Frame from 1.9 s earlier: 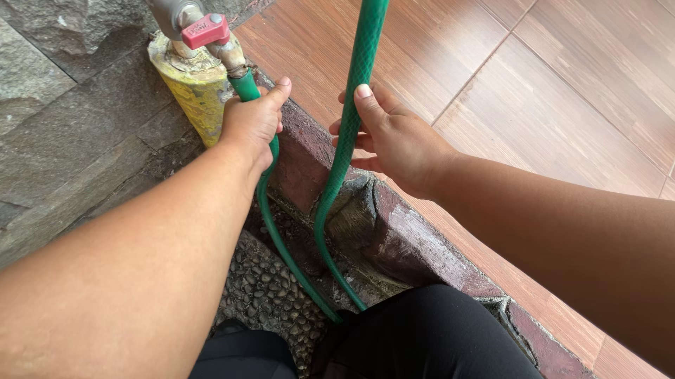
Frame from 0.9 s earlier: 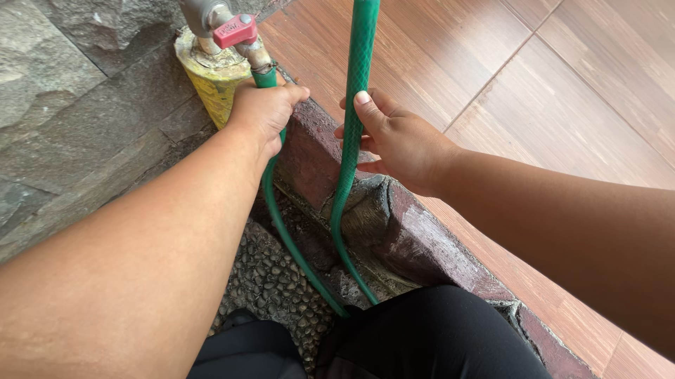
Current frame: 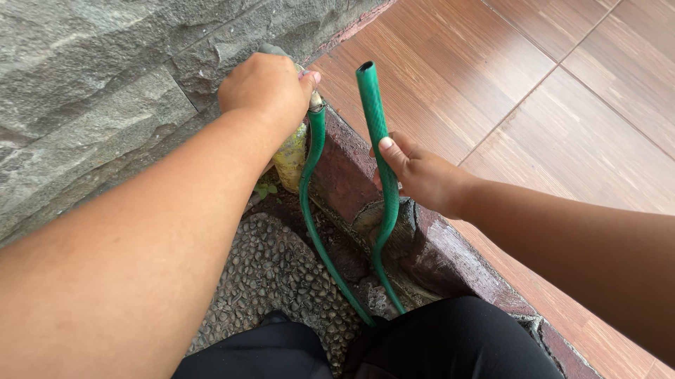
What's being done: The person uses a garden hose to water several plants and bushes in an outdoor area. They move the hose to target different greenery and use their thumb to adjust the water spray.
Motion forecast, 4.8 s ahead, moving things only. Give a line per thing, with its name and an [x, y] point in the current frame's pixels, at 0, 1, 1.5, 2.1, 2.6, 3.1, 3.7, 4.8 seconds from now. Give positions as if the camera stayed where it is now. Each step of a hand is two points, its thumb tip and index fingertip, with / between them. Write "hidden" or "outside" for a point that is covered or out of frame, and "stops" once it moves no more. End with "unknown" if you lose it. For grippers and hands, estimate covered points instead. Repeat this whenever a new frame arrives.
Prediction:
green garden hose: [389, 189] [294, 163] [127, 113] outside outside outside outside outside
left hand: [316, 75]/[286, 89] [194, 225]/[221, 241] outside outside outside outside outside outside
right hand: [384, 141]/[374, 162] [264, 129]/[277, 160] [69, 71]/[115, 117] outside outside outside outside outside

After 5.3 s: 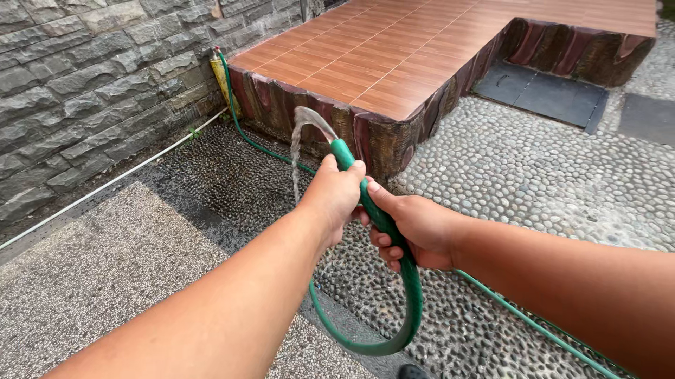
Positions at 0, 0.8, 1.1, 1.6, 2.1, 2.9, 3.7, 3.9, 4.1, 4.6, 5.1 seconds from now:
green garden hose: [388, 226] [339, 207] [375, 199] [417, 145] [503, 123] [665, 41] outside outside outside outside outside
left hand: [360, 161]/[358, 168] [321, 130]/[324, 140] [373, 124]/[374, 129] [448, 101]/[450, 106] [548, 78]/[515, 63] outside/[664, 39] outside outside outside outside outside
right hand: [373, 184]/[366, 225] [326, 154]/[313, 194] [374, 147]/[355, 180] [439, 123]/[430, 151] [552, 58]/[522, 73] outside outside outside outside outside outside

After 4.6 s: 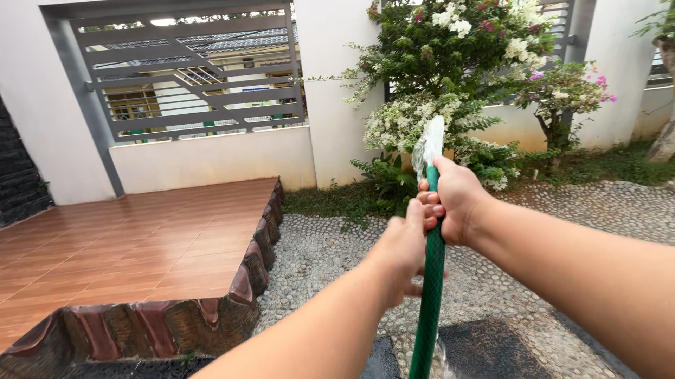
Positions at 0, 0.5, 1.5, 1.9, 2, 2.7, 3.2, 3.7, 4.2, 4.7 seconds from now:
green garden hose: [435, 251] [446, 271] [431, 345] [441, 375] [447, 378] outside outside outside outside outside
left hand: [414, 202]/[425, 227] [429, 156]/[439, 189] [421, 215]/[421, 255] [402, 224]/[415, 258] [408, 229]/[428, 266] [477, 234]/[485, 255] [495, 253]/[506, 276] [502, 279]/[519, 302] [547, 282]/[561, 306] [633, 286]/[632, 308]
right hand: [436, 159]/[427, 184] [438, 169]/[439, 200] [434, 220]/[423, 248] [443, 241]/[431, 268] [444, 247]/[435, 275] [561, 270]/[548, 294] [584, 293]/[562, 325] [624, 340]/[606, 363] [631, 328]/[610, 366] [665, 315]/[658, 355]

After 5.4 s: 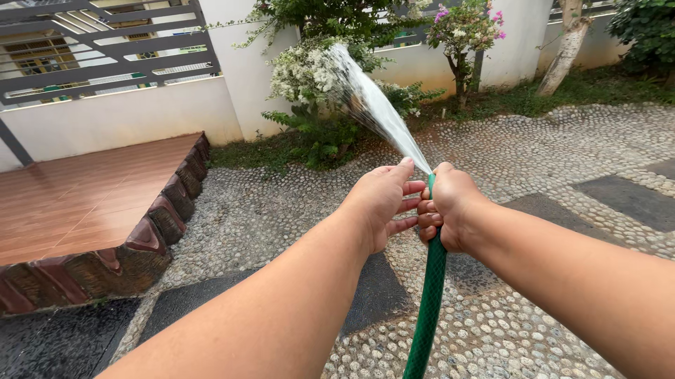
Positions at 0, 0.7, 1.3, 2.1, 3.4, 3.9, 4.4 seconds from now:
green garden hose: [436, 261] [396, 266] [409, 269] [459, 283] [472, 240] [479, 193] [459, 201]
left hand: [409, 160]/[416, 173] [356, 171]/[367, 181] [368, 169]/[381, 179] [446, 173]/[453, 188] [456, 119]/[460, 133] [470, 55]/[470, 74] [442, 72]/[445, 90]
right hand: [439, 170]/[432, 192] [385, 178]/[381, 199] [406, 174]/[396, 199] [473, 191]/[462, 210] [494, 137]/[483, 161] [518, 79]/[500, 104] [485, 94]/[469, 120]

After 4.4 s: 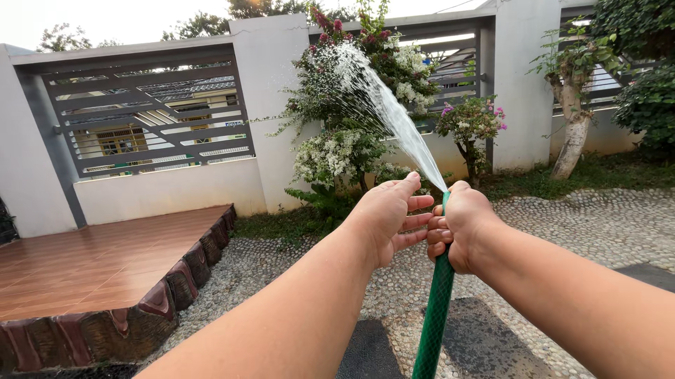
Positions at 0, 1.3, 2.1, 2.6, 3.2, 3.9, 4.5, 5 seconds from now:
green garden hose: [443, 280] [485, 376] [461, 350] [461, 348] [473, 345] [486, 369] [432, 337] [420, 340]
left hand: [414, 174]/[421, 186] [449, 265]/[455, 277] [416, 259]/[422, 267] [415, 259]/[421, 268] [435, 249]/[442, 259] [459, 263]/[465, 274] [409, 247]/[419, 257] [393, 247]/[405, 257]
right hand: [456, 190]/[443, 210] [482, 286]/[474, 304] [443, 271]/[441, 286] [442, 270]/[442, 286] [463, 262]/[460, 279] [489, 285]/[481, 299] [443, 262]/[430, 274] [430, 259]/[418, 274]

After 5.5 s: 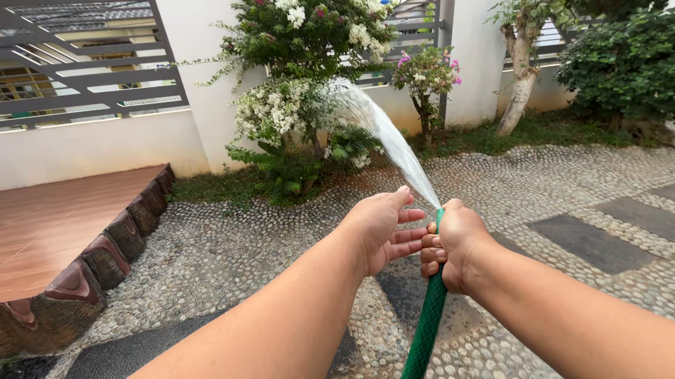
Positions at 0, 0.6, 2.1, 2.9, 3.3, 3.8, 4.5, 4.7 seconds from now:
green garden hose: [435, 298] [466, 191] [488, 276] [500, 300] [515, 268] [539, 250] [549, 222] [564, 212]
left hand: [404, 189]/[414, 201] [433, 93]/[442, 106] [448, 168]/[456, 180] [465, 193]/[475, 204] [482, 168]/[491, 179] [507, 159]/[513, 169] [515, 149]/[519, 157] [525, 143]/[527, 151]
right hand: [448, 209]/[437, 226] [489, 95]/[475, 114] [492, 195]/[484, 212] [508, 217]/[496, 235] [524, 198]/[514, 211] [537, 187]/[532, 199] [536, 174]/[536, 183] [552, 165]/[551, 171]

